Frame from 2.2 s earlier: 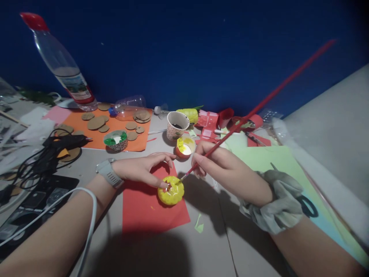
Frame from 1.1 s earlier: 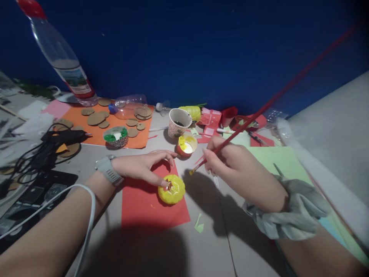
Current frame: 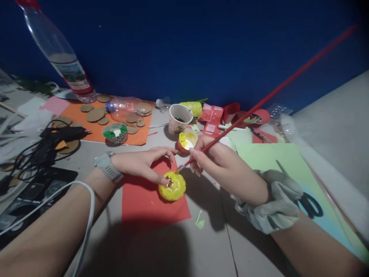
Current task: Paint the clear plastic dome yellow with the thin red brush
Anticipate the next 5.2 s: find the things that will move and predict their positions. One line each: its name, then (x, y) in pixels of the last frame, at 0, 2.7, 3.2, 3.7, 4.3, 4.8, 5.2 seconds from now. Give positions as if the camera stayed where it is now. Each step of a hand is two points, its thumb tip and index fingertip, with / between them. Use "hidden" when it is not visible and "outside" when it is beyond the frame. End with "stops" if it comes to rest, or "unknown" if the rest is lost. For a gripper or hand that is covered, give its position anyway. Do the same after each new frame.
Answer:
thin red paintbrush: (254, 109) (244, 163) (247, 175) (245, 172) (243, 180) (246, 166) (264, 169)
left hand: (168, 185)/(174, 167) (169, 186)/(177, 161) (169, 186)/(175, 161) (169, 186)/(177, 160) (168, 186)/(176, 161) (166, 187)/(176, 160) (165, 176)/(174, 157)
right hand: (191, 150)/(198, 162) (191, 166)/(192, 176) (192, 177)/(196, 190) (189, 171)/(196, 182) (192, 173)/(195, 186) (199, 169)/(204, 183) (221, 163)/(219, 178)

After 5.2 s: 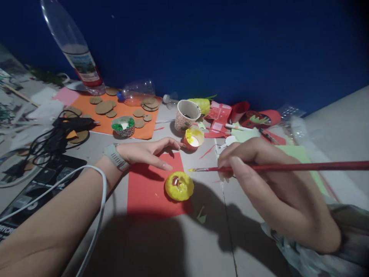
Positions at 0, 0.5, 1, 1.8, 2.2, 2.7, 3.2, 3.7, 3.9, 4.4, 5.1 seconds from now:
thin red paintbrush: (277, 167) (304, 144) (319, 161) (303, 152) (295, 118) (281, 123) (274, 102) (287, 146) (265, 146) (287, 135) (282, 139)
left hand: (172, 170)/(181, 152) (145, 170)/(153, 164) (169, 246)/(172, 190) (173, 237)/(173, 190) (175, 234)/(172, 188) (173, 233)/(172, 190) (170, 222)/(173, 188) (164, 214)/(166, 192) (167, 218)/(167, 190) (161, 211)/(166, 191) (166, 212)/(170, 191)
right hand: (231, 159)/(228, 174) (210, 164)/(219, 179) (204, 176)/(212, 189) (204, 176)/(216, 191) (201, 164)/(208, 176) (198, 163)/(207, 174) (201, 151)/(208, 166) (233, 149)/(225, 163) (221, 152)/(216, 166) (228, 147)/(221, 161) (212, 161)/(212, 175)

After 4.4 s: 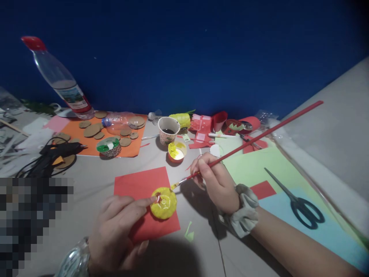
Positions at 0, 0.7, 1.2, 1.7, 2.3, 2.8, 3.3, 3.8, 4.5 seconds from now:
thin red paintbrush: (245, 145) (240, 150) (241, 151) (242, 172) (244, 149) (244, 167) (243, 186) (244, 215) (258, 182)
left hand: (141, 232)/(147, 210) (145, 233)/(150, 209) (146, 232)/(150, 210) (144, 230)/(151, 210) (144, 230)/(149, 214) (143, 228)/(149, 215) (143, 226)/(149, 215) (144, 227)/(150, 213) (135, 228)/(139, 212)
right hand: (199, 160)/(197, 173) (187, 174)/(189, 189) (191, 167)/(190, 180) (189, 181)/(192, 194) (195, 167)/(199, 182) (199, 175)/(207, 192) (191, 190)/(203, 207) (185, 201)/(199, 222) (210, 178)/(214, 191)

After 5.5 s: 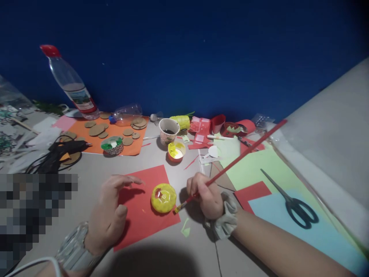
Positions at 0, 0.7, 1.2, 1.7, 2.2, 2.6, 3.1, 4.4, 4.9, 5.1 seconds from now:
thin red paintbrush: (231, 165) (247, 169) (242, 161) (239, 161) (238, 161) (237, 160) (234, 159) (238, 166) (236, 175) (232, 188)
yellow-painted plastic dome: (163, 199) (155, 182) (157, 183) (157, 188) (157, 188) (157, 188) (157, 188) (157, 188) (144, 186) (144, 186)
red square paper sheet: (144, 204) (143, 202) (143, 201) (142, 201) (142, 201) (142, 201) (142, 201) (142, 201) (137, 202) (137, 202)
left hand: (124, 202)/(134, 183) (132, 189)/(132, 168) (118, 181)/(131, 162) (105, 171)/(130, 163) (123, 169)/(119, 158) (106, 163)/(123, 167) (107, 163)/(126, 166) (111, 167)/(127, 167) stops
right hand: (198, 178)/(195, 195) (197, 171)/(189, 180) (205, 164)/(196, 177) (203, 163)/(196, 176) (204, 164)/(196, 176) (206, 166)/(198, 178) (202, 166)/(196, 180) (185, 172)/(188, 187) (192, 170)/(187, 177) (180, 194)/(176, 205)

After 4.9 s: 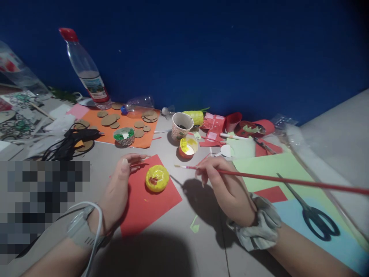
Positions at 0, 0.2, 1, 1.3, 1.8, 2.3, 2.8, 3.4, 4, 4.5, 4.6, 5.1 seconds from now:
thin red paintbrush: (259, 177) (256, 190) (274, 168) (289, 168) (253, 156) (270, 150) (301, 204) (262, 217) (254, 221) (263, 216) (265, 214) (269, 191)
yellow-painted plastic dome: (157, 178) (157, 179) (166, 175) (164, 175) (167, 174) (167, 174) (169, 185) stops
red square paper sheet: (148, 194) (148, 194) (159, 197) (163, 198) (171, 195) stops
left hand: (125, 158)/(141, 158) (125, 158)/(140, 159) (125, 176)/(129, 171) (112, 200)/(126, 187) (158, 209)/(140, 172) (163, 209)/(146, 170) (143, 223)/(161, 179) (145, 230)/(165, 180) (147, 226)/(162, 172) (144, 215)/(157, 159) (146, 214)/(158, 158) (130, 144)/(133, 136)
right hand: (208, 167)/(201, 174) (195, 191)/(190, 201) (220, 167)/(213, 179) (228, 165)/(219, 178) (193, 153)/(191, 159) (205, 154)/(202, 160) (212, 183)/(206, 195) (203, 194)/(199, 203) (202, 197)/(198, 205) (210, 194)/(206, 202) (211, 193)/(207, 201) (216, 179)/(209, 188)

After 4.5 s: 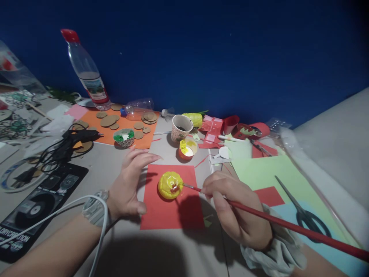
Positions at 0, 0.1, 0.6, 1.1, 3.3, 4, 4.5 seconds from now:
thin red paintbrush: (262, 215) (264, 213) (268, 191) (269, 193) (353, 223) (362, 222) (355, 218)
small cardboard disc: (146, 130) (146, 130) (146, 130) (146, 130) hidden hidden (120, 122)
left hand: (147, 216)/(158, 160) (148, 216)/(159, 160) (132, 145)/(134, 137) (115, 138)/(114, 142) unknown
right hand: (211, 194)/(208, 203) (212, 194)/(208, 201) (217, 180)/(209, 189) (212, 182)/(206, 192) (247, 195)/(238, 206) (255, 192)/(244, 204) (262, 191)/(251, 201)

